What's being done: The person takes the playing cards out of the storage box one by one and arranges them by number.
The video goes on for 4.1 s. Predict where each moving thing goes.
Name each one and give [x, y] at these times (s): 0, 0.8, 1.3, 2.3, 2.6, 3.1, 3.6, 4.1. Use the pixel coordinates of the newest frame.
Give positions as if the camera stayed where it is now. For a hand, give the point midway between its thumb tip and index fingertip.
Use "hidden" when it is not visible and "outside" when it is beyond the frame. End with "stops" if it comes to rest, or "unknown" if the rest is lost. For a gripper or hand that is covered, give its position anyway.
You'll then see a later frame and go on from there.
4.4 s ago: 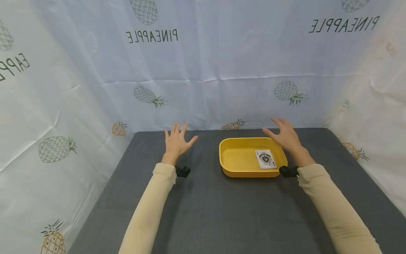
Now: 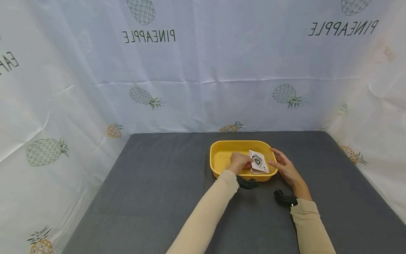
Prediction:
ace of spades card: [258, 161] [247, 155] [232, 151] [198, 147] [196, 148] [197, 151] stops
left hand: [253, 160] [242, 156] [226, 151] [190, 149] [189, 150] stops

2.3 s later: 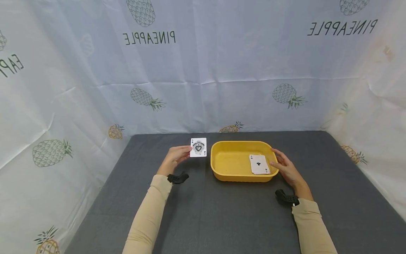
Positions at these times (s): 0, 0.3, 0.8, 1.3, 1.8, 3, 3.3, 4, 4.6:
left hand: [191, 149] [190, 150] [190, 153] [191, 154] [189, 153] [205, 146] [218, 149] [246, 160] [249, 163]

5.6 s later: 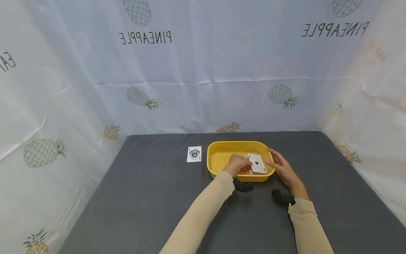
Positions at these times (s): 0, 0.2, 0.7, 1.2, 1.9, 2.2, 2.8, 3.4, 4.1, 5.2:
ace of clubs card: [256, 163] [257, 163] [256, 160] [255, 156] [241, 154] [233, 151] [210, 146] [192, 147] [180, 150] [179, 154]
left hand: [254, 165] [253, 164] [252, 161] [249, 157] [233, 155] [225, 152] [201, 148] [182, 148] [171, 153] [170, 155]

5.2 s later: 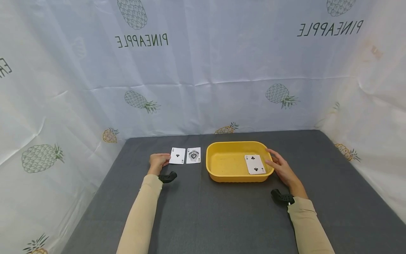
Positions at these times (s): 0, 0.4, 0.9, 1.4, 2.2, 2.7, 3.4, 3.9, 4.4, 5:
left hand: [168, 158] [167, 157] [170, 156] [181, 154] [204, 150] [222, 153] [243, 160] [247, 163] [248, 163] [254, 164]

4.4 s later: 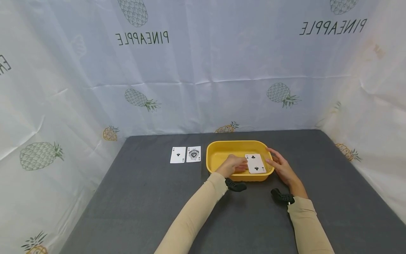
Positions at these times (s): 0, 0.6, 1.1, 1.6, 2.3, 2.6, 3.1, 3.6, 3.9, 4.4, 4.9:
two of clubs card: [255, 163] [256, 162] [256, 161] [256, 158] [250, 155] [243, 153] [228, 152] [211, 157] [203, 160] [195, 166] [192, 171]
left hand: [248, 162] [254, 163] [253, 163] [252, 160] [244, 157] [237, 155] [221, 154] [203, 160] [195, 163] [187, 169] [185, 174]

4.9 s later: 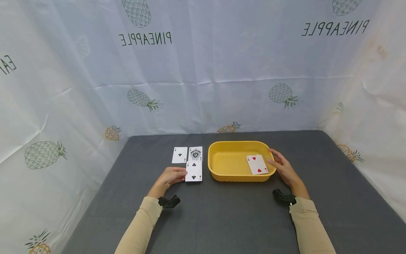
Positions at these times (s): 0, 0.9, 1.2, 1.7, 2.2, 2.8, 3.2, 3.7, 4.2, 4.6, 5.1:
left hand: [186, 174] [187, 174] [186, 174] [189, 169] [198, 162] [218, 157] [234, 159] [247, 161] [251, 162] [252, 162] [259, 163]

